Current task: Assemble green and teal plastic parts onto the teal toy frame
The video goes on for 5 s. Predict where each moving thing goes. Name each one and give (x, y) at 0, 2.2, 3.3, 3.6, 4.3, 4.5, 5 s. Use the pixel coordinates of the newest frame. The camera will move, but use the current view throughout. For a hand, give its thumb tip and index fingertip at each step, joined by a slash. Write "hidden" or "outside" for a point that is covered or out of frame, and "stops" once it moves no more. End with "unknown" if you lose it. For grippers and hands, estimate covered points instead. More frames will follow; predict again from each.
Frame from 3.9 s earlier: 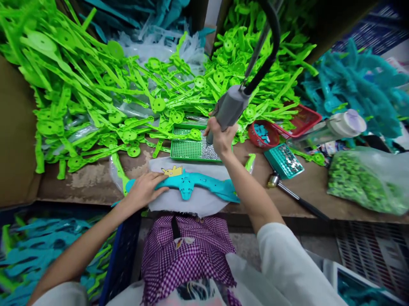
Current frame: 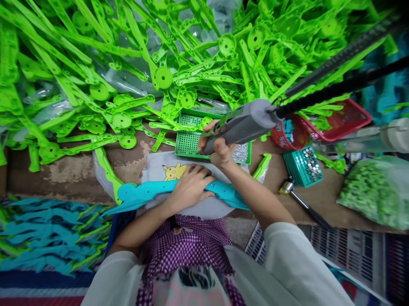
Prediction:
gray electric screwdriver: (242, 126) (299, 147) (177, 50) stops
teal toy bow with green limbs: (192, 189) (212, 218) (196, 210) (199, 200) (206, 193) (208, 206) (203, 247)
left hand: (215, 192)/(214, 180) (273, 236)/(266, 235) (111, 218)/(108, 207) (115, 189)/(118, 183) (119, 176)/(123, 165) (127, 193)/(136, 178) (124, 276)/(131, 226)
right hand: (219, 141)/(203, 131) (302, 200)/(285, 184) (148, 216)/(149, 218) (151, 198)/(147, 204) (157, 186)/(158, 198) (160, 209)/(164, 214) (179, 245)/(178, 246)

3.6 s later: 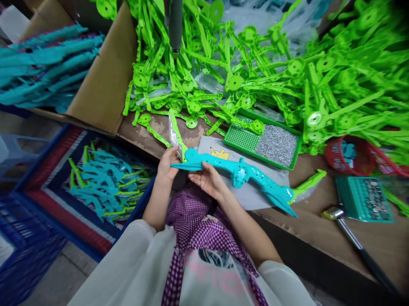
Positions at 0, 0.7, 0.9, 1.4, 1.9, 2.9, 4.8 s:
teal toy bow with green limbs: (240, 173) (250, 164) (251, 172) (250, 180) (259, 179) (254, 170) (247, 164)
left hand: (179, 145)/(181, 143) (189, 134)/(190, 130) (196, 142)/(199, 139) (190, 182)/(204, 153) (194, 215)/(193, 187) (197, 156)/(201, 152) (170, 143)/(181, 141)
right hand: (199, 161)/(195, 165) (208, 153)/(205, 162) (206, 170)/(205, 176) (221, 190)/(214, 197) (228, 185)/(213, 190) (211, 169)/(207, 178) (292, 202)/(288, 177)

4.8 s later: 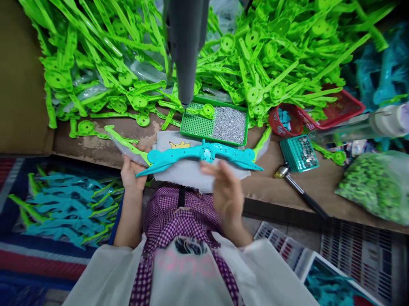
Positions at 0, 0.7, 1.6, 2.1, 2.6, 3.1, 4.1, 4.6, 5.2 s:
teal toy bow with green limbs: (206, 152) (198, 154) (201, 156) (209, 157) (209, 153) (207, 150) (209, 172) (208, 167) (209, 165)
left hand: (121, 151)/(135, 145) (102, 142)/(121, 139) unknown
right hand: (236, 181)/(232, 159) (258, 154)/(257, 156) (304, 140)/(286, 151) (319, 142)/(296, 154) (346, 177)/(308, 175) (317, 173)/(298, 172) (248, 152)/(243, 150) (332, 112)/(321, 112) (294, 119)/(290, 121)

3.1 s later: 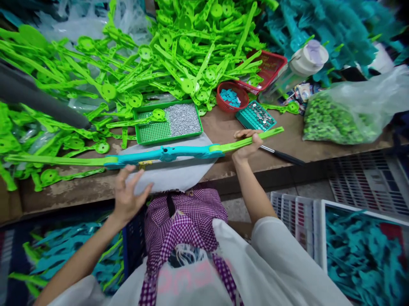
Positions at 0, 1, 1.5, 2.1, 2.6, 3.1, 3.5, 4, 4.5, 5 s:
teal toy bow with green limbs: (167, 153) (180, 171) (180, 167) (180, 165) (179, 165) (167, 170) (181, 164) stops
small teal plastic insert: hidden hidden hidden hidden (234, 93) (163, 171) (207, 151) (204, 155) (201, 151) hidden
left hand: (154, 187)/(144, 174) (152, 178)/(152, 176) (156, 172)/(156, 174) (157, 171)/(157, 174) (157, 171)/(156, 175) (151, 183)/(157, 175) (150, 181)/(156, 173) (152, 180)/(155, 172) (152, 180)/(154, 172) (171, 171)/(168, 163)
right hand: (260, 133)/(250, 139) (201, 140)/(198, 140) (258, 78)/(253, 80) (236, 95)/(236, 98) (235, 95)/(235, 98) (168, 168)/(172, 171) (205, 154)/(207, 154) (207, 157)/(205, 157) (205, 154)/(199, 150) (223, 137)/(221, 139)

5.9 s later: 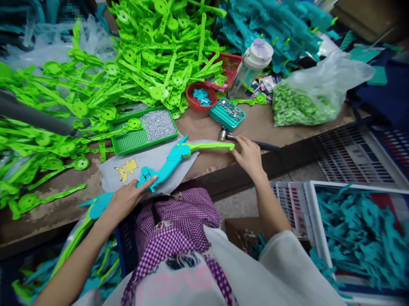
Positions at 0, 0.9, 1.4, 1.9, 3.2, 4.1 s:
teal toy bow with green limbs: (148, 178) (150, 182) (149, 183) (149, 182) (159, 173) (149, 164)
small mallet with black handle: (249, 142) (212, 164) (216, 159) (225, 166) (134, 195) (216, 178)
left hand: (144, 194)/(152, 181) (152, 197)/(158, 183) (148, 196)/(158, 182) (150, 195)/(158, 180) (98, 218)/(98, 222) (74, 227)/(67, 222)
right hand: (236, 151)/(236, 143) (206, 168)/(204, 167) (209, 160)/(209, 161) (226, 163)/(224, 166) (131, 195)/(141, 189) (209, 176)/(215, 173)

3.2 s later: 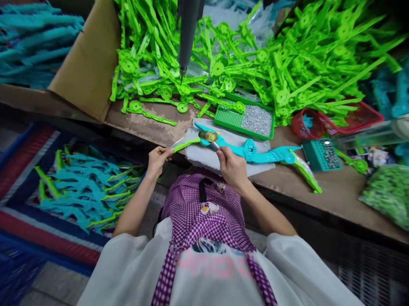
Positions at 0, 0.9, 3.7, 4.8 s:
teal toy bow with green limbs: (249, 152) (265, 141) (255, 129) (236, 155)
small mallet with black handle: (221, 153) (292, 196) (285, 173) (285, 173)
left hand: (174, 149)/(169, 152) (177, 141)/(171, 134) unknown
right hand: (215, 151)/(216, 154) (285, 188)/(285, 189) (297, 136)/(293, 132) (294, 161)/(287, 169)

